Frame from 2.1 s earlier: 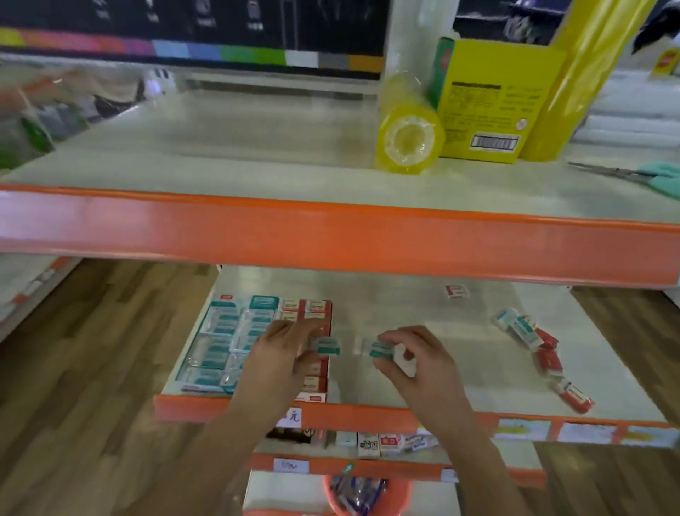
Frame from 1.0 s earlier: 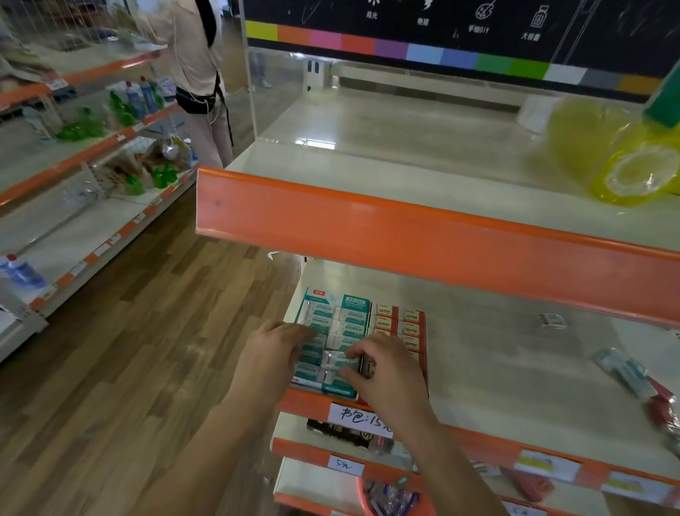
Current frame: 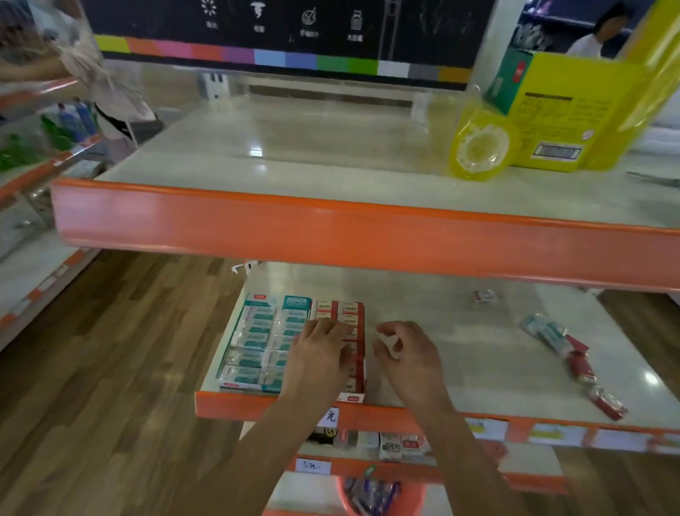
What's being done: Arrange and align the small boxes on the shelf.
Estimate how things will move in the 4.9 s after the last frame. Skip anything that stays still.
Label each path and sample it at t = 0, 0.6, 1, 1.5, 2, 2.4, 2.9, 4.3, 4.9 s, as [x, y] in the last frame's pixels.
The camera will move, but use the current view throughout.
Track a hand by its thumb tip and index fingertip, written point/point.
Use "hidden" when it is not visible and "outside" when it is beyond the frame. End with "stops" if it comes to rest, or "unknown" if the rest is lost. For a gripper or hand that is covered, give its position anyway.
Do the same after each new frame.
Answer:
small red box: [484, 296] [484, 296] [484, 296] [472, 323] [457, 357] [460, 363] [462, 372] [435, 374] [437, 372]
small teal box: [555, 338] [555, 338] [555, 338] [537, 343] [505, 350] [524, 373] [509, 364] [492, 385] [494, 387]
left hand: [345, 348]/[349, 330] [471, 346]/[469, 321] [500, 330]/[498, 299] [493, 335]/[485, 320] [481, 371]/[477, 340] [473, 372]/[472, 338] [477, 376]/[479, 347] [444, 382]/[444, 358] [446, 378]/[441, 347]
right hand: [375, 342]/[377, 329] [493, 356]/[507, 336] [525, 352]/[537, 329] [538, 362]/[541, 344] [517, 358]/[520, 333] [537, 360]/[522, 335] [500, 375]/[513, 329] [496, 391]/[494, 370] [495, 398]/[494, 371]

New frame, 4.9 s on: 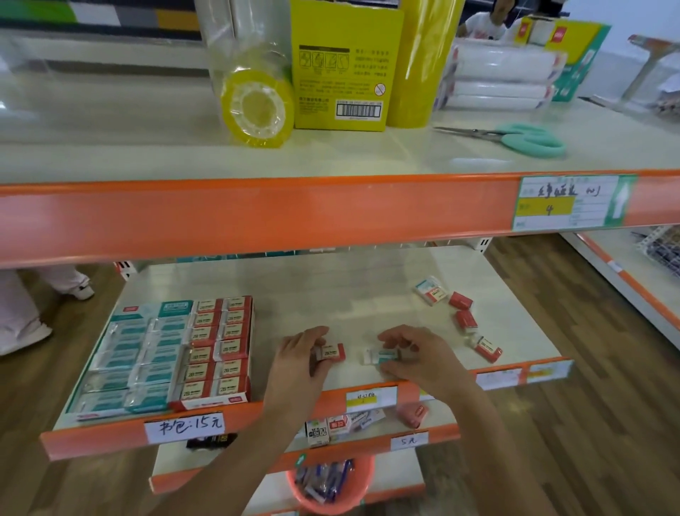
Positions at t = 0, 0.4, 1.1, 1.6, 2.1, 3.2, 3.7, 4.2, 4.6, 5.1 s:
small red box: [330, 352] [275, 350] [190, 350] hidden hidden hidden hidden hidden hidden hidden
small teal box: [381, 356] [319, 343] [220, 332] [151, 365] [128, 397] hidden hidden hidden hidden hidden
small teal box: [426, 286] [426, 286] [426, 286] [426, 286] [426, 286] [426, 286] [426, 286] [414, 302] [388, 331] [387, 327]
small red box: [436, 295] [436, 295] [436, 295] [436, 295] [436, 295] [436, 295] [436, 295] [419, 324] [421, 331] [408, 333]
left hand: [335, 357]/[328, 327] [272, 360]/[271, 326] [186, 361]/[190, 328] [111, 373]/[112, 346] [88, 390]/[106, 355] [284, 346]/[297, 328] [404, 326]/[408, 295] [412, 309]/[414, 276] [398, 330]/[391, 310] [382, 328]/[383, 300]
right hand: [384, 367]/[380, 341] [320, 354]/[323, 328] [217, 342]/[221, 321] [145, 374]/[151, 354] [131, 399]/[132, 386] [328, 341]/[324, 331] [423, 331]/[434, 296] [422, 333]/[420, 319] [409, 335]/[426, 311] [416, 343]/[412, 313]

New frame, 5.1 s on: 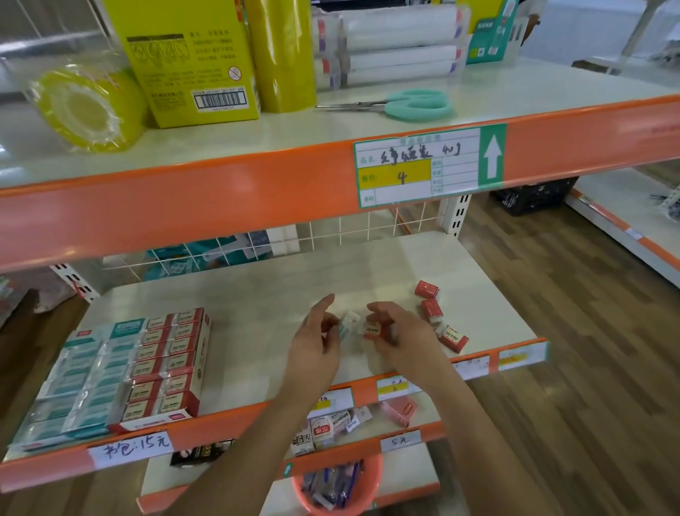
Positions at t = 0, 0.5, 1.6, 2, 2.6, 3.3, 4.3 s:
small teal box: [346, 325] [343, 337] [177, 365] [54, 400] [47, 409] hidden hidden
small red box: [372, 329] [374, 332] [220, 354] [135, 373] [117, 377] [151, 384] hidden
left hand: [336, 327]/[335, 297] [324, 338]/[334, 301] [144, 376]/[144, 346] [40, 407]/[44, 376] [23, 417]/[34, 393] [87, 400]/[102, 383] [346, 350]/[364, 328]
right hand: [376, 339]/[369, 308] [377, 345]/[368, 311] [203, 363]/[204, 343] [102, 392]/[107, 369] [81, 395]/[83, 375] [126, 402]/[139, 383] [382, 345]/[405, 316]

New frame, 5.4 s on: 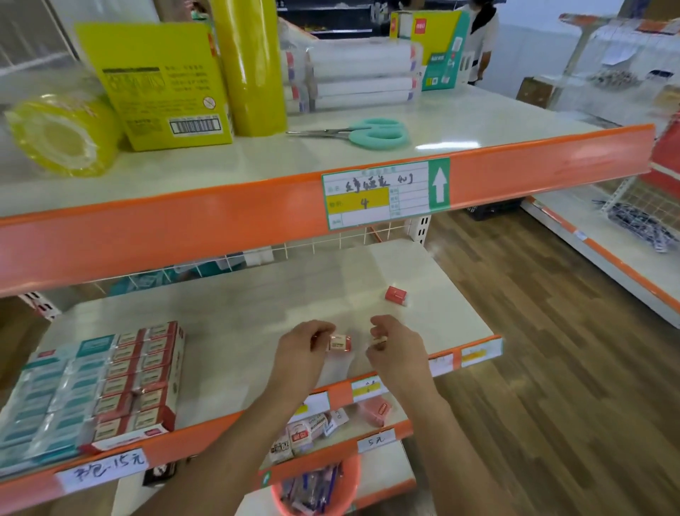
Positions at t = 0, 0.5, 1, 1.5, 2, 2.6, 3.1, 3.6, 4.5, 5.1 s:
small red box: [395, 295] [395, 295] [395, 295] [395, 295] [395, 295] [395, 295] [354, 316] [299, 345] [146, 415] hidden
small red box: [340, 343] [317, 354] [177, 388] [106, 422] hidden hidden hidden hidden hidden hidden
small red box: [378, 342] [346, 345] [231, 370] [157, 394] hidden hidden hidden hidden hidden hidden
left hand: [324, 332]/[332, 327] [312, 356]/[312, 337] [162, 399]/[168, 372] [86, 435]/[98, 413] [128, 409]/[137, 395] [287, 351]/[293, 333] [294, 358]/[303, 336] [273, 362]/[281, 341] [74, 416]/[83, 403] [63, 397]/[49, 363]
right hand: [376, 347]/[372, 318] [338, 356]/[338, 333] [209, 384]/[214, 366] [143, 407]/[139, 391] [165, 389]/[160, 378] [317, 342]/[325, 308] [378, 314]/[382, 297] [301, 354]/[307, 338] [135, 425]/[140, 421] [79, 398]/[136, 337]

